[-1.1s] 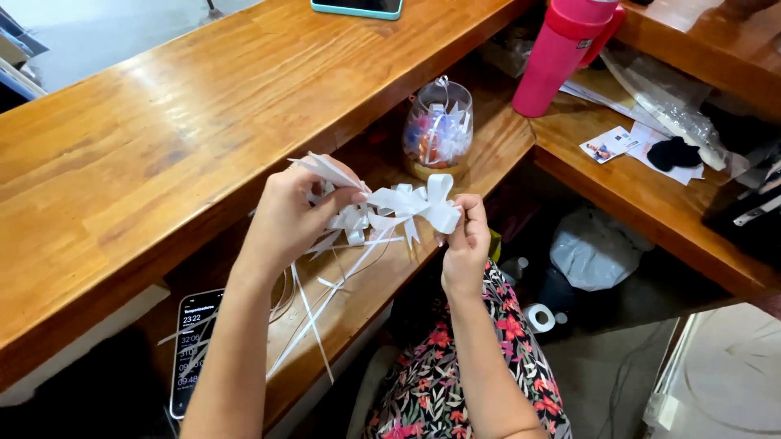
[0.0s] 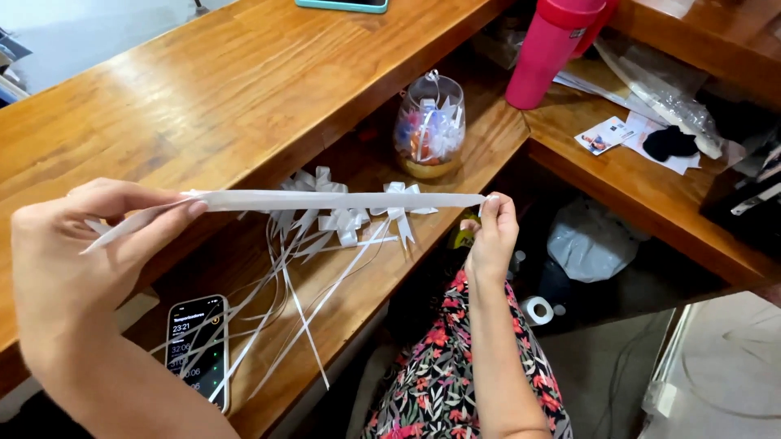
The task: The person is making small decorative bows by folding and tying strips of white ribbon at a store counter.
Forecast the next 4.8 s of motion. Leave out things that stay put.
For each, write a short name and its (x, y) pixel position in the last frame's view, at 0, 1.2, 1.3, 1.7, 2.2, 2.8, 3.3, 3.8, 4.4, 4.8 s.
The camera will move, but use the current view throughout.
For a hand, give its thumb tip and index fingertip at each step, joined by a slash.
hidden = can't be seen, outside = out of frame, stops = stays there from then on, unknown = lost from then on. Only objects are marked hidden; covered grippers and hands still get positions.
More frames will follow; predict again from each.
white pull-bow ribbon strip: (305, 201) (398, 226) (398, 225) (382, 242) (393, 271) (377, 261) (358, 258) (354, 268) (349, 279) (349, 279)
small white ribbon bow: (400, 199) (400, 199) (400, 199) (400, 199) (400, 199) (366, 194) (313, 187) (324, 184) (347, 196) (368, 206)
bunch of white ribbon bows: (320, 212) (320, 212) (320, 212) (320, 212) (320, 212) (296, 199) (258, 210) (238, 228) (257, 221) (257, 221)
left hand: (199, 209)/(182, 205) (391, 234)/(392, 231) (391, 240)/(392, 236) (353, 258)/(355, 269) (392, 245)/(398, 253) (362, 241)/(372, 217) (307, 221)/(315, 200) (326, 198)/(303, 162) (334, 199)/(336, 186) (351, 201)/(347, 191)
right hand: (496, 199)/(485, 203) (410, 219)/(406, 218) (405, 221)/(406, 224) (473, 197)/(466, 201) (449, 200)/(443, 199) (430, 202)/(441, 191) (395, 205)/(444, 178) (428, 203)/(442, 194) (398, 209)/(399, 200) (371, 221)/(385, 196)

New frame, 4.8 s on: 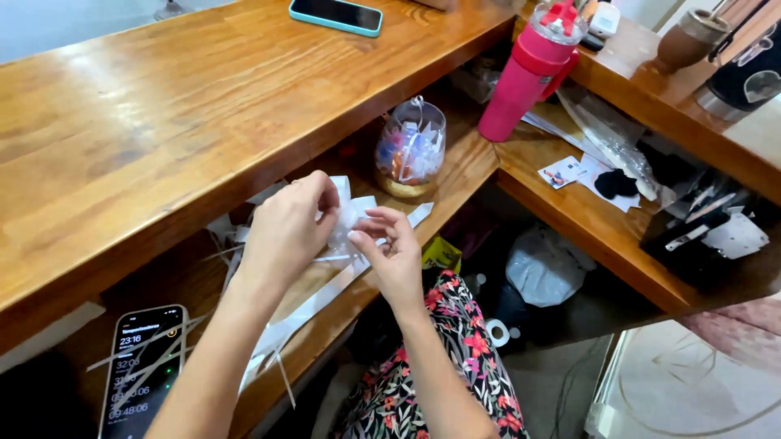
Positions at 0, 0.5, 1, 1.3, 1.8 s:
small white ribbon bow: (349, 219) (364, 215) (384, 223) (387, 229) (391, 237)
left hand: (332, 213)/(330, 203) (349, 199)/(346, 188) (373, 226)/(371, 224) (367, 219)/(364, 232) (376, 229)/(377, 239)
right hand: (353, 235)/(368, 211) (383, 225)/(387, 212) (398, 227)/(402, 220) (422, 222)/(418, 218) (395, 233)/(406, 227)

